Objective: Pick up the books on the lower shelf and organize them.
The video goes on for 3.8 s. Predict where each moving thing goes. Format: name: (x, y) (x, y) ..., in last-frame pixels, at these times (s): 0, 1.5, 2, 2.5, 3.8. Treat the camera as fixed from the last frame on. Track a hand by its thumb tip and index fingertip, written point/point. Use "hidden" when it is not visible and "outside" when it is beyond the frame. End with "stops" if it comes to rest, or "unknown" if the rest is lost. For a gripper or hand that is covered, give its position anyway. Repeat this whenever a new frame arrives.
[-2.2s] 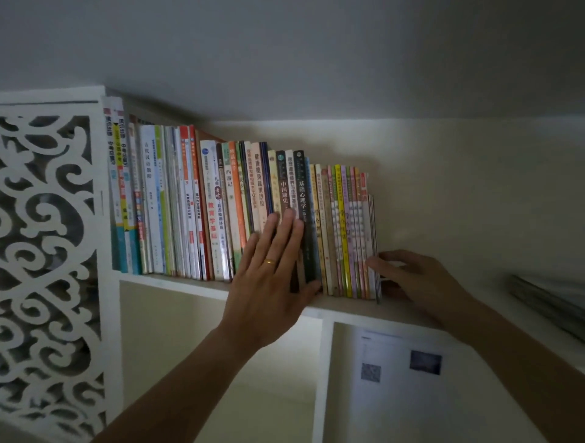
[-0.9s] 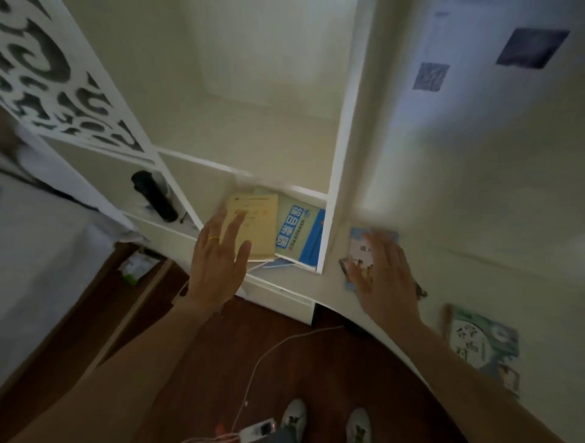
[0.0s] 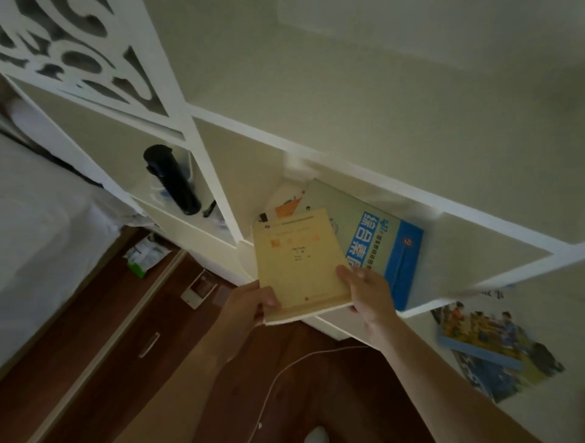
yellow textbook: (300, 265) (354, 287) (416, 369) outside (458, 442)
large blue and pale green exam book: (375, 242) (276, 277) (319, 350) (374, 441) (523, 357)
orange and white textbook: (285, 203) (285, 203) (285, 203) (285, 203) (328, 247)
left hand: (277, 301)/(284, 292) (277, 329)/(279, 319) unknown
right hand: (339, 265)/(338, 279) (333, 301)/(336, 296) unknown

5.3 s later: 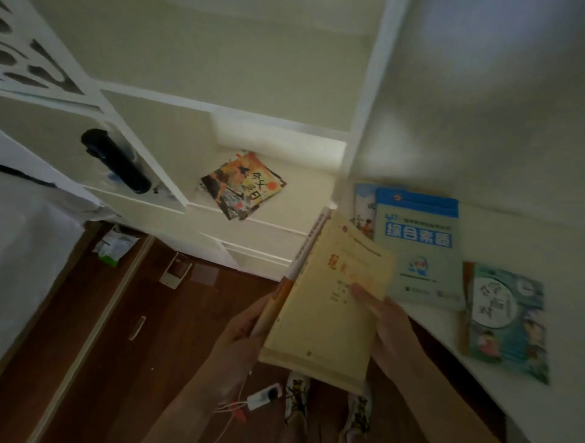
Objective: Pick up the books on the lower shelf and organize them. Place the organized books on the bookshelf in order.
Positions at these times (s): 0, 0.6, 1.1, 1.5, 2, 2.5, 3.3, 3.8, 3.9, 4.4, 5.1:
yellow textbook: (331, 306) (567, 309) (556, 303) (555, 266) hidden hidden hidden hidden hidden hidden hidden
orange and white textbook: (291, 274) (444, 280) (560, 285) (568, 214) outside hidden hidden hidden hidden hidden hidden
left hand: (288, 321)/(296, 291) (410, 256)/(403, 243) (533, 296)/(534, 274) (571, 281)/(559, 239) unknown
right hand: (351, 290)/(349, 277) outside outside outside unknown

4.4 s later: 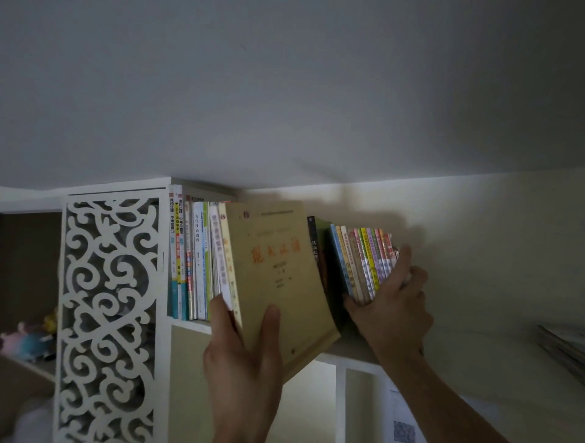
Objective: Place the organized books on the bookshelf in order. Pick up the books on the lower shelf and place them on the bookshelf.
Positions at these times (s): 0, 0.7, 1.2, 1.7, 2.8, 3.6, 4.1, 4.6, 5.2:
yellow textbook: (279, 283) (342, 250) (330, 251) (336, 273) (336, 273) hidden hidden hidden hidden
orange and white textbook: (218, 256) (332, 246) (322, 243) (330, 262) (330, 262) hidden hidden hidden hidden
bunch of thin books with colorful spines: (364, 269) (440, 273) (397, 272) (366, 276) (361, 287) stops
bunch of picture books with gray illustrated cover (大禹治水): (394, 258) (480, 262) (434, 263) (395, 259) (392, 286) stops
left hand: (281, 312)/(250, 290) (354, 296)/(336, 271) (354, 290)/(314, 261) (351, 333)/(319, 265) outside outside outside outside outside
right hand: (342, 298)/(404, 251) (402, 291)/(483, 257) (364, 294)/(438, 253) (339, 296)/(398, 254) outside/(331, 421) outside outside outside outside

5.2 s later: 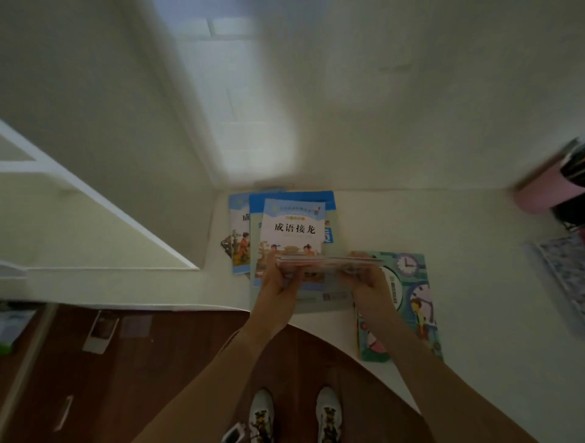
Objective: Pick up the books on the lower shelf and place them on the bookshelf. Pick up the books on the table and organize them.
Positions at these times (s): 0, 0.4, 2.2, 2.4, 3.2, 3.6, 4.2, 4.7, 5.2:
stack of picture books with orange sun cover: (327, 269) (301, 255) hidden hidden hidden hidden hidden hidden hidden
stack of books with teal clock cover: (399, 304) (399, 304) (399, 304) (399, 304) (399, 304) (399, 304) (410, 317) (324, 245) (292, 249)
light blue idiom stories book (成语故事): (240, 233) (240, 233) (240, 233) (240, 233) (240, 233) (240, 233) (240, 233) (239, 228) (246, 219)
left hand: (299, 272)/(295, 255) (282, 260)/(281, 253) unknown
right hand: (336, 274)/(335, 263) (316, 266)/(315, 255) unknown

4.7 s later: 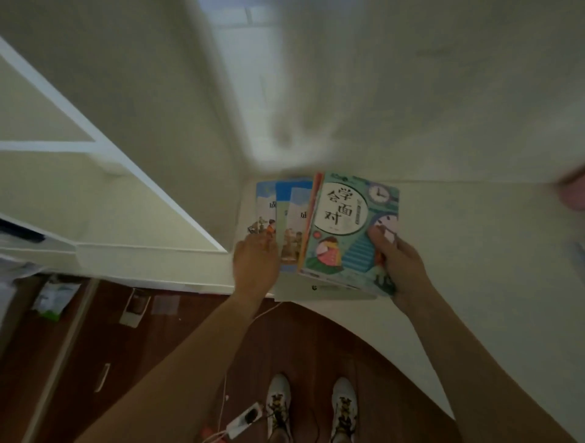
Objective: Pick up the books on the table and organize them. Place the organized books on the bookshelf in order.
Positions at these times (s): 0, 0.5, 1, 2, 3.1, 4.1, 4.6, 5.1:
light blue idiom chain book (成语接龙): (296, 228) (296, 228) (340, 230) (463, 233) (457, 272) hidden hidden hidden
stack of books with teal clock cover: (350, 234) (317, 237) (334, 265) (493, 249) (480, 290) hidden hidden hidden
light blue idiom stories book (成语故事): (266, 215) (273, 207) (319, 180) (482, 274) (463, 306) hidden hidden hidden
left hand: (273, 240)/(273, 244) (272, 228)/(274, 231) (278, 198)/(281, 195) (429, 271)/(419, 232) (443, 309)/(434, 278) unknown
right hand: (367, 234)/(363, 233) (316, 233)/(340, 240) (351, 231)/(349, 238) (476, 278)/(494, 245) (466, 311)/(472, 281) unknown

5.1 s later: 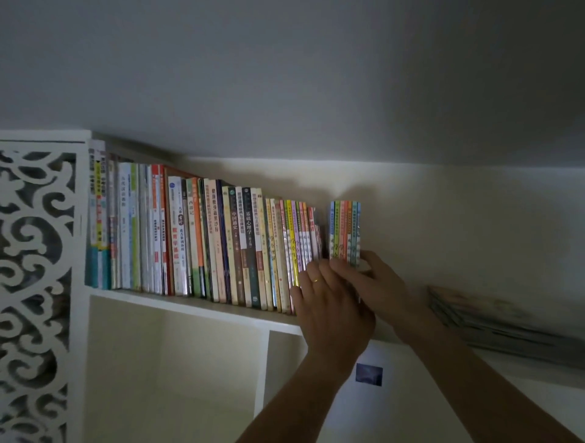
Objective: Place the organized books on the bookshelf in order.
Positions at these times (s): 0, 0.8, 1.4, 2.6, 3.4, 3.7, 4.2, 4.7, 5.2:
light blue idiom chain book (成语接龙): (332, 233) (340, 258) (348, 252) (331, 242) (332, 237) (331, 239) (317, 252) (318, 255) (320, 258)
stack of books with teal clock cover: (346, 236) (352, 258) (361, 251) (344, 250) (346, 240) (344, 243) (330, 253) (331, 255) (332, 257)
light blue idiom stories book (成语故事): (358, 236) (365, 250) (373, 243) (356, 250) (355, 239) (353, 241) (340, 249) (345, 252) (350, 255)
bunch of picture books with gray illustrated cover (大禹治水): (316, 239) (319, 223) (326, 233) (317, 235) (325, 241) (321, 244) (308, 263) (349, 248) (482, 268)
left hand: (352, 279)/(333, 270) (327, 250)/(314, 224) (332, 251)/(328, 244) (343, 270)/(325, 241) (340, 264)/(337, 267) (339, 258)/(331, 258) (297, 258)/(290, 268) (323, 232)/(323, 244) (416, 243)/(426, 244)
right hand: (332, 257)/(344, 249) (327, 280)/(362, 263) (337, 283)/(367, 264) (324, 306)/(354, 262) (336, 290)/(352, 271) (338, 293)/(343, 271) (326, 299)/(345, 273) (398, 247)/(372, 263) (519, 276)/(514, 280)

